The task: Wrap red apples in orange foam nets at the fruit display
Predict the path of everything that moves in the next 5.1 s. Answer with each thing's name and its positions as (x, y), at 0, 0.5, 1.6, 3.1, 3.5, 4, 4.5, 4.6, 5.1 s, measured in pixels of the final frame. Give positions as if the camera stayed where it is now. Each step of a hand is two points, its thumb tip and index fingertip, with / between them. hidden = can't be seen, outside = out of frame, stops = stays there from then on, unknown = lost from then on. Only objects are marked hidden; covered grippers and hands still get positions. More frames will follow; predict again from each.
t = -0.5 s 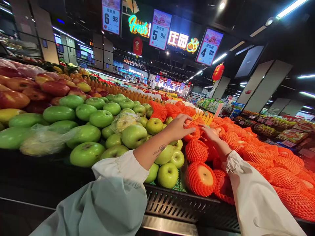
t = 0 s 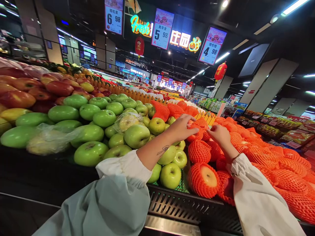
red apple: hidden hidden hidden hidden hidden hidden hidden (198, 133) (213, 120)
left hand: (198, 130)/(196, 123) (199, 131)/(196, 124) (198, 130)/(196, 125) (198, 134)/(196, 129) (197, 133)/(196, 129) (178, 116)/(175, 115) (190, 137)/(191, 133) (189, 146)/(196, 144) (188, 144)/(193, 145)
right hand: (207, 130)/(210, 133) (201, 140)/(205, 142) (212, 127)/(224, 121) (197, 144)/(198, 138) (196, 143)/(199, 137) (195, 141)/(201, 135) unknown

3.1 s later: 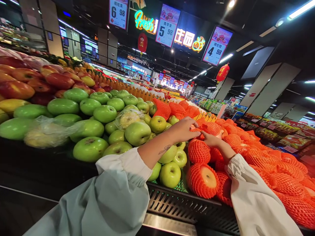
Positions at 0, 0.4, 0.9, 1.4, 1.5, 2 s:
red apple: hidden hidden hidden hidden (198, 133) (214, 121)
left hand: (199, 134)/(197, 129) (199, 134)/(197, 129) (180, 116)/(177, 114) (191, 136)/(192, 133) (190, 146)/(197, 144) (188, 144)/(194, 145)

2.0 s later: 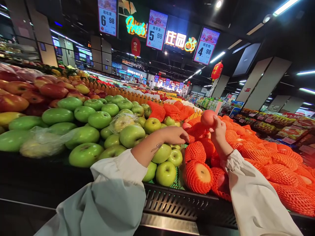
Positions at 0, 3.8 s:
left hand: (183, 142)/(189, 143) (173, 108)/(169, 108)
right hand: (214, 116)/(217, 119) (207, 118)/(210, 119)

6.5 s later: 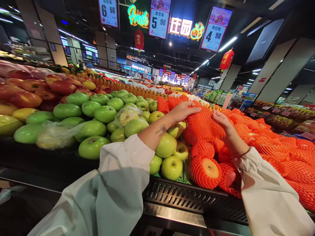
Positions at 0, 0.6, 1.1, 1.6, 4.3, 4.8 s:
red apple: (207, 126) (200, 131) (200, 132) (199, 132) (209, 126) (209, 121)
orange foam net: (199, 123) (196, 131) (197, 132) (196, 132) (206, 124) (207, 120)
left hand: (201, 111)/(194, 112) (188, 126)/(189, 127) (187, 127)/(189, 127) (189, 127)/(191, 128) (206, 113)/(191, 115) (194, 114)/(188, 118)
right hand: (209, 116)/(211, 118) (200, 125)/(197, 122) (205, 131)/(198, 126) (199, 131)/(197, 126) unknown

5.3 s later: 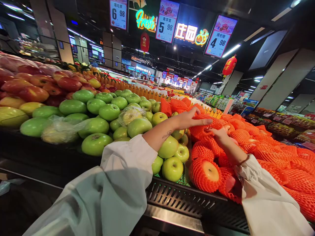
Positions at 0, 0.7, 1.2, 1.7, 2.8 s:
red apple: (206, 127) (205, 125) (202, 116) (202, 118) (204, 122)
orange foam net: (204, 127) (204, 125) (201, 116) (202, 117) (203, 120)
left hand: (211, 122)/(200, 118) (203, 126)/(199, 119) (199, 115)/(194, 107) (198, 117)/(195, 103) (203, 120)/(200, 104)
right hand: (204, 128)/(204, 122) (206, 126)/(206, 119) (208, 122)/(208, 120) (210, 119)/(209, 122) unknown

